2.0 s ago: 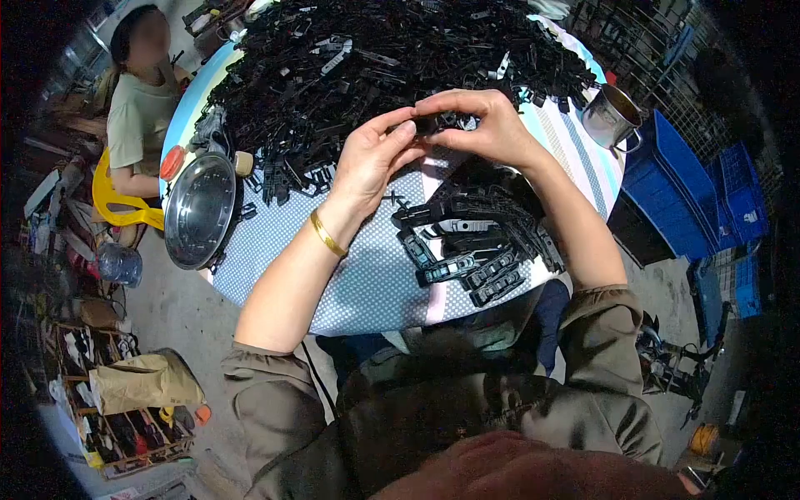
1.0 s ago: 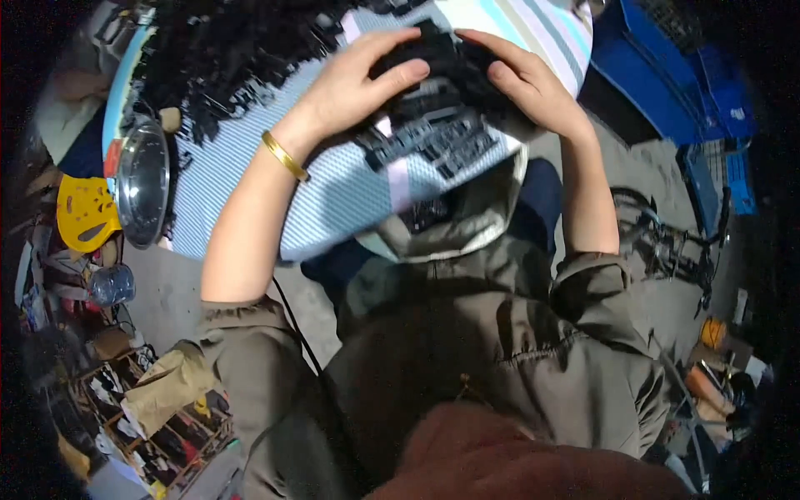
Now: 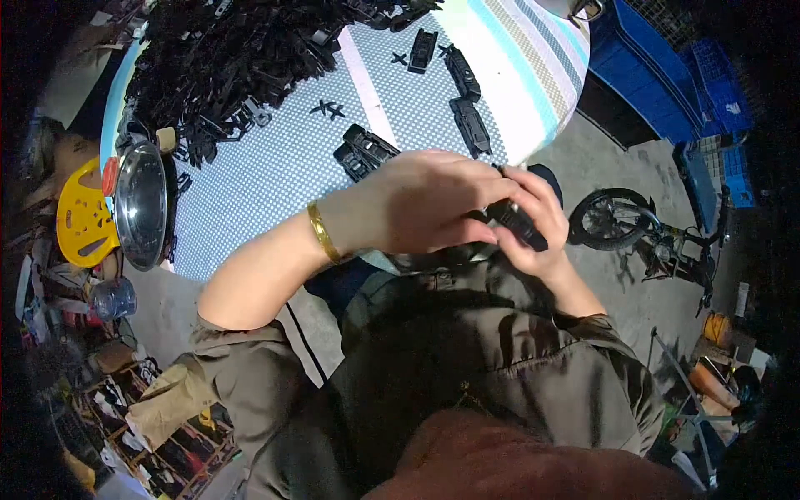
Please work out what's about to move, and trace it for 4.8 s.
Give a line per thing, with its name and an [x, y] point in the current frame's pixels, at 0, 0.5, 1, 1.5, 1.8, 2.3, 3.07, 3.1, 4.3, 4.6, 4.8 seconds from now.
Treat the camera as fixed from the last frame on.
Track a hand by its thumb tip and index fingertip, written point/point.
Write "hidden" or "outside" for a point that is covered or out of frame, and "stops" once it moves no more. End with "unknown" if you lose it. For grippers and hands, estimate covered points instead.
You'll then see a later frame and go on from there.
bunch of assembled black plastic toy chassis: [431, 187] [432, 173] [442, 173] [470, 207] hidden hidden hidden hidden [434, 213] stops
large heap of black plastic parts: [238, 62] [238, 62] [238, 62] [238, 62] [238, 62] outside outside outside outside stops
left hand: [489, 244]/[510, 184] [423, 201]/[431, 109] [462, 230]/[436, 145] [458, 276]/[487, 246] [456, 221]/[471, 192] outside outside outside [501, 176]/[512, 123] [500, 173]/[512, 126] [501, 157]/[505, 113]
right hand: [494, 227]/[510, 187] [483, 107]/[485, 70] [436, 122]/[420, 104] [489, 257]/[492, 220] [507, 191]/[506, 166] outside outside outside outside [599, 110]/[589, 104] [511, 202]/[507, 187]

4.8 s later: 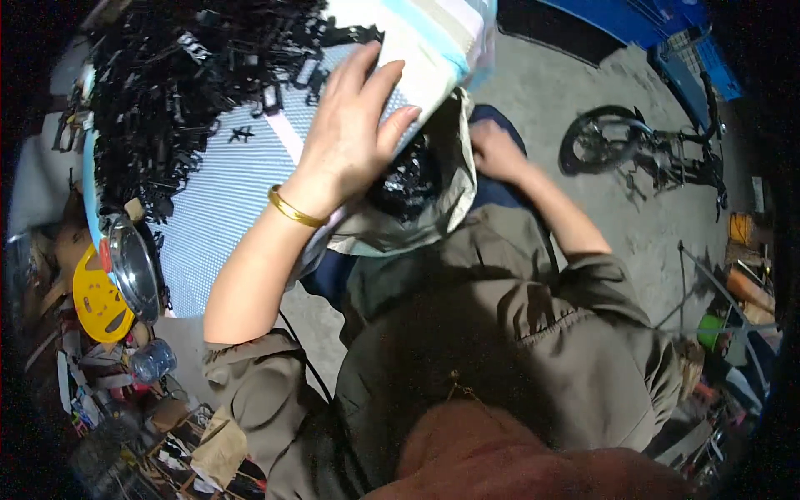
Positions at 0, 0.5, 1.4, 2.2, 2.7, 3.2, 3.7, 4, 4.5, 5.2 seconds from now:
black plastic toy chassis: hidden hidden hidden [195, 73] [195, 75] [188, 81] [130, 98] [144, 90] [191, 69] [195, 77]
left hand: [410, 112]/[398, 67] [384, 94]/[380, 62] [190, 91]/[172, 90] [207, 80]/[199, 63] [208, 78]/[202, 61] [174, 80]/[193, 53] [120, 118]/[130, 98] [133, 104]/[143, 87] [181, 78]/[191, 54] [202, 72]/[203, 53]
right hand: [477, 152]/[467, 139] [502, 112]/[503, 119] outside [216, 67]/[189, 60] [221, 54]/[206, 51] [215, 65]/[189, 73] [225, 128]/[213, 124] [240, 154]/[229, 149] [207, 47]/[200, 44] [209, 65]/[206, 53]

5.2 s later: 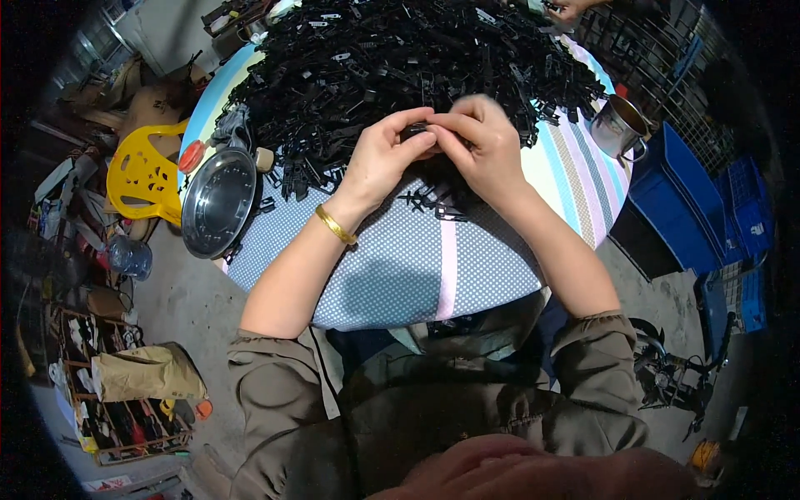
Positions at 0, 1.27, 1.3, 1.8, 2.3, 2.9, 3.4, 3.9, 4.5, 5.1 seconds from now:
black plastic toy chassis: [422, 130] [480, 246] stops
black plastic toy chassis: hidden hidden hidden [400, 123] [407, 112] [436, 130] [430, 128] [467, 177] [481, 212] [447, 141]
left hand: [431, 133]/[433, 113] [480, 224]/[491, 199] [477, 203]/[485, 181] [406, 114]/[404, 110] [385, 110]/[393, 101] [423, 131]/[432, 114] [422, 128]/[423, 110] [466, 181]/[477, 161] [487, 214]/[502, 197] [420, 131]/[438, 123]
right hand: [438, 133]/[442, 120] [502, 81]/[500, 72] [505, 80]/[504, 70] [454, 130]/[453, 122] [454, 213]/[457, 197] [452, 115]/[454, 111] [439, 137]/[454, 139] [532, 77]/[533, 72] [452, 112]/[470, 94] [448, 151]/[435, 109]

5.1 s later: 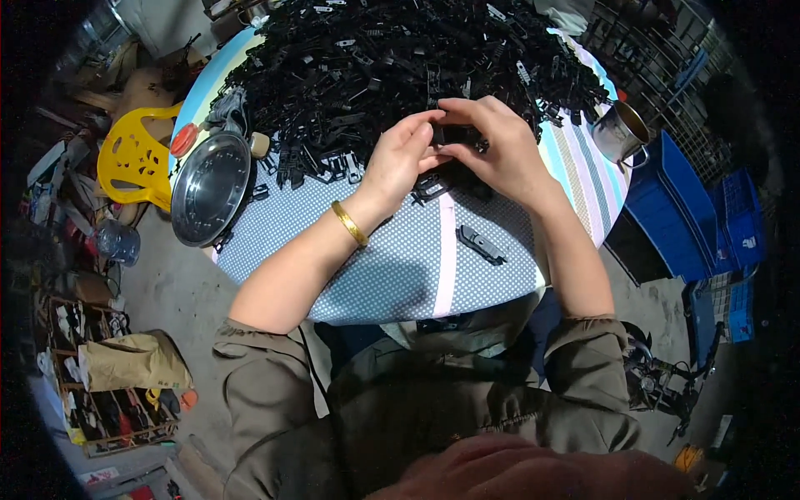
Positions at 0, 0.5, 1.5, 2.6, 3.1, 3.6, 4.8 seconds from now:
black plastic toy chassis: [452, 135] [431, 134] [424, 138] [470, 264] stops
black plastic toy chassis: hidden hidden hidden hidden hidden [403, 81] [439, 124]
left hand: [426, 122]/[444, 116] [438, 132]/[444, 115] [434, 139]/[417, 106] [479, 241]/[487, 221] [432, 88]/[440, 59] [410, 83]/[403, 68] [416, 115]/[430, 111]
right hand: [454, 145]/[445, 101] [448, 145]/[438, 114] [440, 148]/[429, 117] [477, 183]/[483, 168] [465, 140]/[466, 117] [490, 104]/[476, 83] [478, 120]/[464, 112]

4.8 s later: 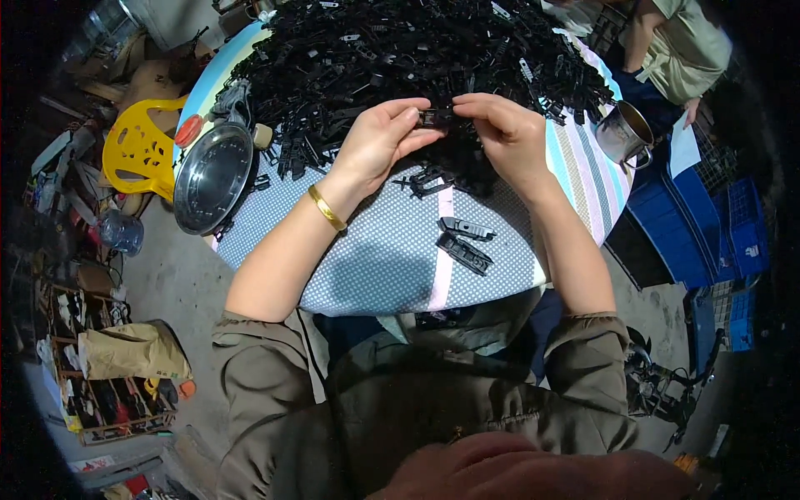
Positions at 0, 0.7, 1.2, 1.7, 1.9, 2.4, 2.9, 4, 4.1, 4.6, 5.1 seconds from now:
black plastic toy chassis: [438, 117] [429, 127] [461, 157] [466, 188] [466, 180] [436, 118] [437, 116] [480, 238] [498, 255] stops
left hand: [415, 108]/[430, 105] [416, 118]/[423, 107] [456, 150]/[466, 132] [467, 188]/[477, 173] [462, 174]/[471, 162] [413, 114]/[427, 106] [421, 119]/[426, 101] [477, 240]/[491, 218] [477, 233]/[489, 211] [404, 96]/[430, 103] [417, 117]/[425, 109]
right hand: [477, 114]/[463, 106] [450, 137]/[436, 121] [539, 76]/[544, 70] [513, 85]/[528, 74] [492, 100]/[508, 98] [461, 114]/[453, 103] [457, 104]/[452, 120] [468, 151]/[479, 135] [461, 162]/[472, 139] [434, 140]/[439, 121] [483, 162]/[474, 138]

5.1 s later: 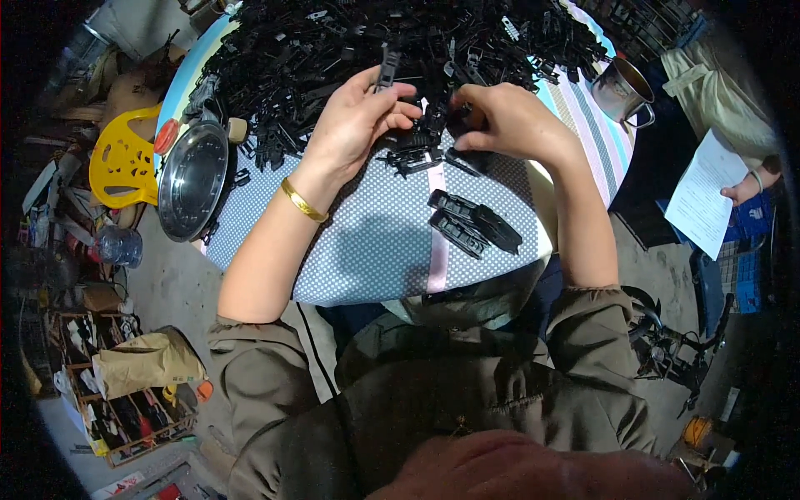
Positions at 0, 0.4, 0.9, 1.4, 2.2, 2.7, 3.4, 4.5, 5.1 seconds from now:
black plastic toy chassis: [388, 70] [404, 72] [423, 82] [424, 91] [423, 100] [427, 80] [416, 83] [419, 88] [412, 85]
small black plastic frame piece: [465, 162] [465, 162] [465, 162] [465, 162] [465, 162] [465, 162] [465, 162] [461, 157] [425, 85]
left hand: [397, 89]/[406, 79] [396, 84]/[398, 71] [404, 90]/[408, 76] [405, 94]/[414, 80] [410, 96]/[421, 82] [404, 83]/[414, 64] [413, 86]/[411, 62] [397, 85]/[405, 73] [395, 85]/[402, 71]
right hand: [475, 130]/[463, 105] [468, 90]/[470, 87] [459, 61]/[443, 67] [440, 91]/[430, 75] [437, 110]/[429, 85] [438, 102]/[441, 58] outside/[386, 477] [478, 166]/[482, 149] [439, 88]/[416, 61]

